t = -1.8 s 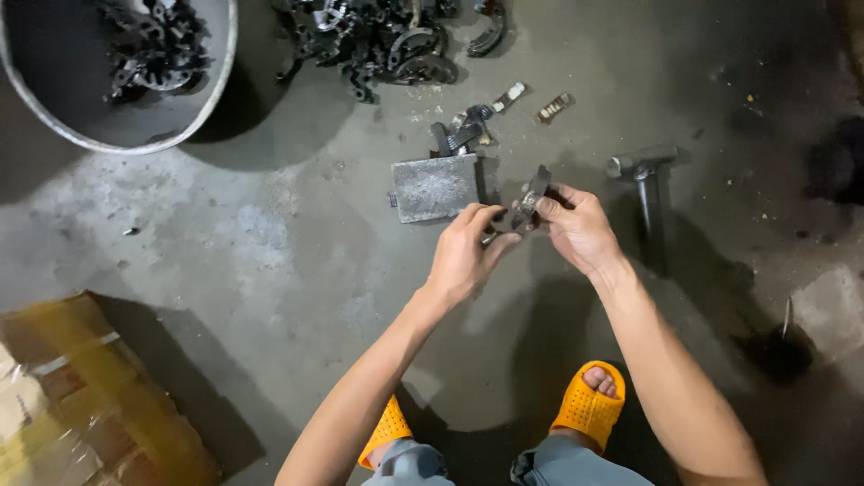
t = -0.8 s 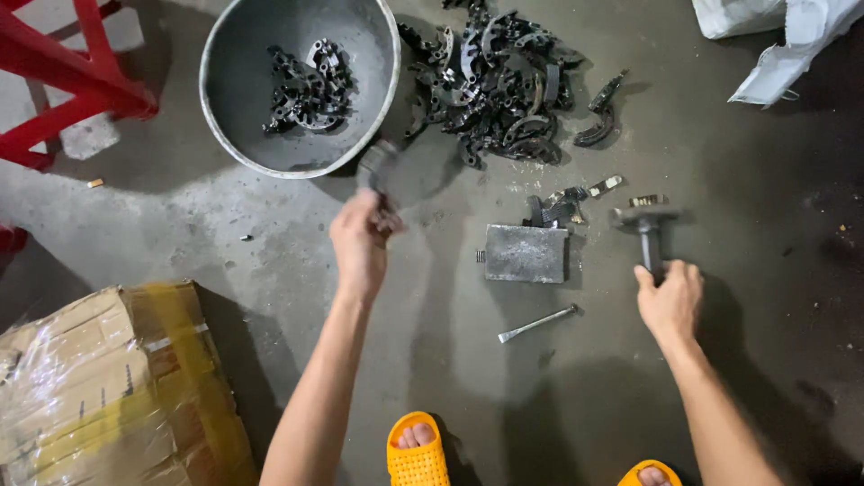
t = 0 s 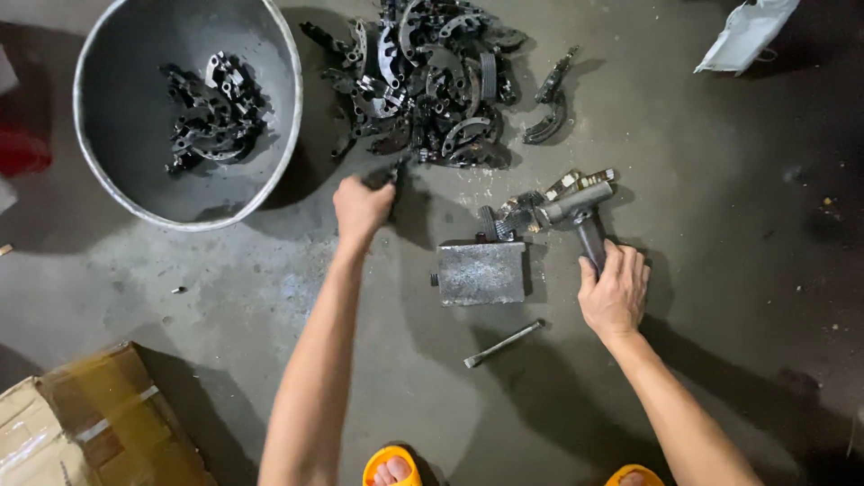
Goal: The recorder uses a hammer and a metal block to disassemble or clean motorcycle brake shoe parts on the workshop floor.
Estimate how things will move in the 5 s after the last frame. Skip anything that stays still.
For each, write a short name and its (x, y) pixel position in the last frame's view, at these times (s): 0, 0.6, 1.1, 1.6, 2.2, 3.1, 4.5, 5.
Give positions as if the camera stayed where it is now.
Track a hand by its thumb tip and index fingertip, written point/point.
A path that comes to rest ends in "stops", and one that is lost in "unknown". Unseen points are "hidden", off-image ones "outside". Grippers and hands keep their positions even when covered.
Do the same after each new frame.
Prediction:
metal hammer: (586, 224) (584, 226) (591, 224) (596, 231) (590, 368) (526, 313) (569, 335) (536, 327)
dark curved brake shoe: hidden hidden (461, 134) (462, 263) (479, 280) stops
left hand: (388, 191)/(378, 193) (218, 192)/(248, 201) (465, 154)/(466, 148) (471, 277)/(452, 267) (466, 291)/(458, 280) (472, 290)/(456, 290) stops
right hand: (579, 257)/(605, 240) (578, 256)/(602, 243) (579, 256)/(604, 241) (574, 259)/(601, 243) (563, 333)/(570, 338) (512, 296)/(533, 299) (531, 312)/(546, 314) (524, 316)/(540, 326)

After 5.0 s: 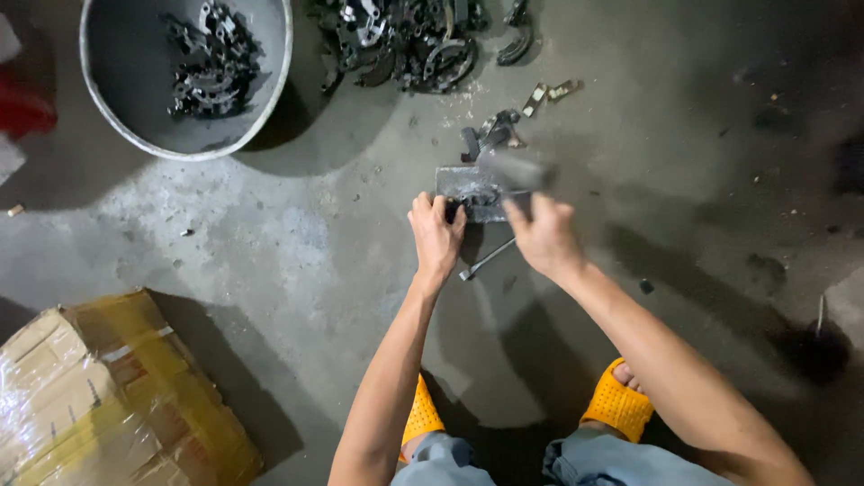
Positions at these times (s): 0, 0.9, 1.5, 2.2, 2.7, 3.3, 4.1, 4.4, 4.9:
metal hammer: (517, 186) (533, 171) (531, 159) (554, 150) (538, 143) (540, 138) (519, 173) (533, 130) (569, 134)
dark curved brake shoe: (470, 201) (463, 194) (464, 200) (393, 161) hidden hidden hidden hidden hidden
dark curved brake shoe: hidden hidden hidden hidden hidden (451, 202) (477, 197) (475, 201) (474, 203)
left hand: (464, 213)/(451, 211) (467, 221)/(456, 210) (470, 221)/(459, 215) (386, 185)/(385, 178) (349, 112)/(328, 89) (434, 198)/(440, 207) (470, 207)/(455, 203) (469, 209)/(455, 206) (468, 214)/(452, 212)
right hand: (508, 202)/(524, 215) (525, 190)/(533, 205) (516, 173)/(537, 184) (561, 173)/(584, 159) (558, 155)/(573, 161) (559, 160)/(575, 162) (507, 194)/(527, 195) (512, 160)/(531, 184) (540, 153)/(556, 171)

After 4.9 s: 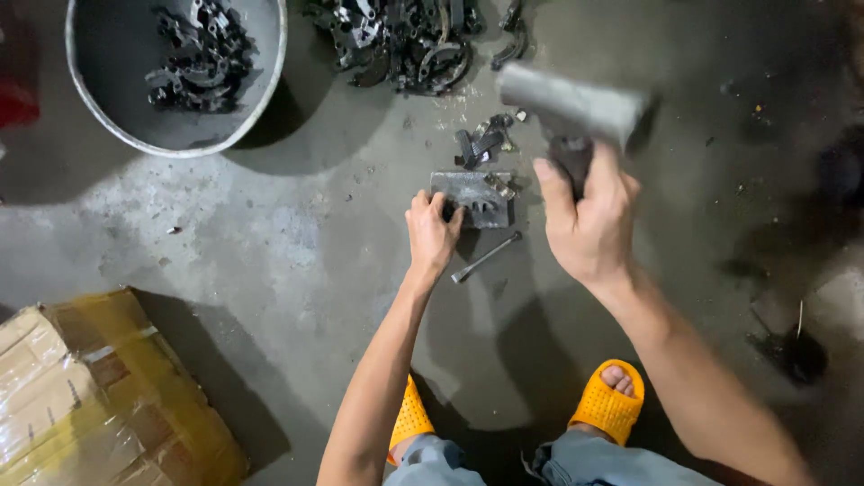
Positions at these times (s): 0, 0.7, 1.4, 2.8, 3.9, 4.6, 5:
metal hammer: (570, 140) (562, 161) (554, 154) (562, 160) (562, 157) (513, 172) (503, 191)
dark curved brake shoe: (471, 207) (401, 115) hidden hidden hidden hidden hidden
dark curved brake shoe: (440, 55) (440, 55) (446, 59) (456, 191) (470, 203) (465, 207) (463, 210)
left hand: (465, 217)/(449, 215) (413, 116)/(408, 108) (444, 107)/(442, 67) (468, 205)/(451, 186) (458, 216)/(444, 216) stops
right hand: (541, 159)/(556, 176) (558, 185)/(584, 179) (564, 171)/(583, 166) (559, 185)/(581, 181) (528, 178)/(538, 184) (505, 204)/(526, 209) (507, 216)/(519, 214)

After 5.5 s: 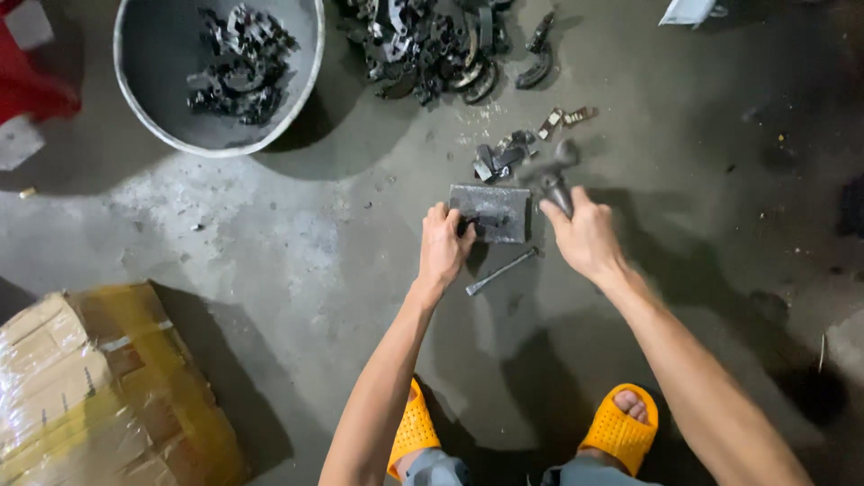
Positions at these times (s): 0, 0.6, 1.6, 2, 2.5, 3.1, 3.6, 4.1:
metal hammer: (553, 185) (622, 162) (597, 142) (585, 216) (571, 228) (529, 205) (541, 199) (563, 204)
dark curved brake shoe: (479, 220) (410, 159) hidden hidden hidden hidden hidden hidden
dark curved brake shoe: (536, 73) (536, 73) (484, 211) (489, 205) (492, 207) (479, 209) (472, 207) (475, 217)
left hand: (473, 230)/(460, 228) (422, 152)/(420, 161) (492, 198)/(475, 206) (484, 240)/(474, 219) (494, 235)/(484, 229) (484, 232)/(475, 225) (475, 234)/(465, 227) (472, 240)/(469, 233)
right hand: (545, 206)/(565, 215) (608, 184)/(628, 193) (611, 162)/(630, 160) (563, 226)/(585, 226) (543, 231)/(549, 241) (522, 223)/(539, 224) (525, 220)/(546, 224) (558, 223)/(567, 242)

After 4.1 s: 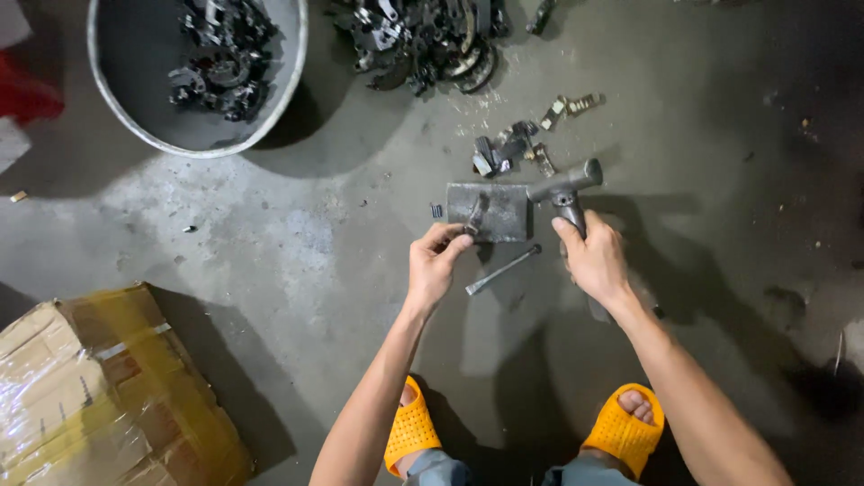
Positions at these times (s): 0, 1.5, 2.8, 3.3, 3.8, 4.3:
metal hammer: (568, 203) (603, 118) (598, 117) (604, 146) (555, 208) (563, 206)
dark curved brake shoe: hidden hidden (368, 60) (482, 208) stops
left hand: (471, 241)/(468, 234) (405, 170)/(413, 168) (378, 76)/(371, 68) (470, 214)/(459, 209) (475, 220)/(461, 213) (479, 222)/(465, 216)
right hand: (563, 223)/(572, 242) (613, 141)/(634, 151) (611, 137)/(634, 148) (590, 174)/(609, 178) (526, 214)/(538, 232) (544, 204)/(555, 228)

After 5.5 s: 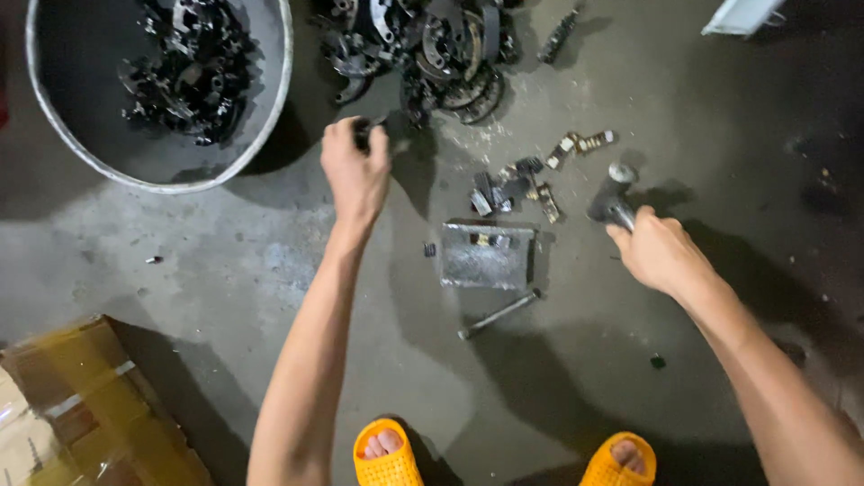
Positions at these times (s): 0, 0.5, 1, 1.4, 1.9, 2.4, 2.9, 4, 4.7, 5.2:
metal hammer: (617, 205) (520, 272) (554, 272) (527, 272) (532, 268) (541, 252) (544, 235) (567, 279) (563, 283) (545, 285)
dark curved brake shoe: (367, 131) (476, 284) (492, 269) (486, 270) (486, 275) (488, 277) (496, 276) (487, 270) (488, 273) (494, 280)
left hand: (380, 135)/(369, 126) (465, 256)/(459, 255) (500, 290)/(483, 264) (495, 285)/(486, 269) (492, 286)/(486, 273) (491, 293)/(485, 281) (494, 294)/(486, 279) (476, 270)/(464, 257) (479, 270)/(462, 269) (477, 273)/(461, 269)
right hand: (614, 233)/(639, 244) (522, 290)/(538, 286) (547, 294)/(567, 300) (530, 286)/(551, 290) (530, 291)/(551, 271) (535, 279)/(555, 278) (530, 271)/(550, 274) (553, 311)/(577, 309) (541, 291)/(548, 309) (551, 297)/(567, 309)

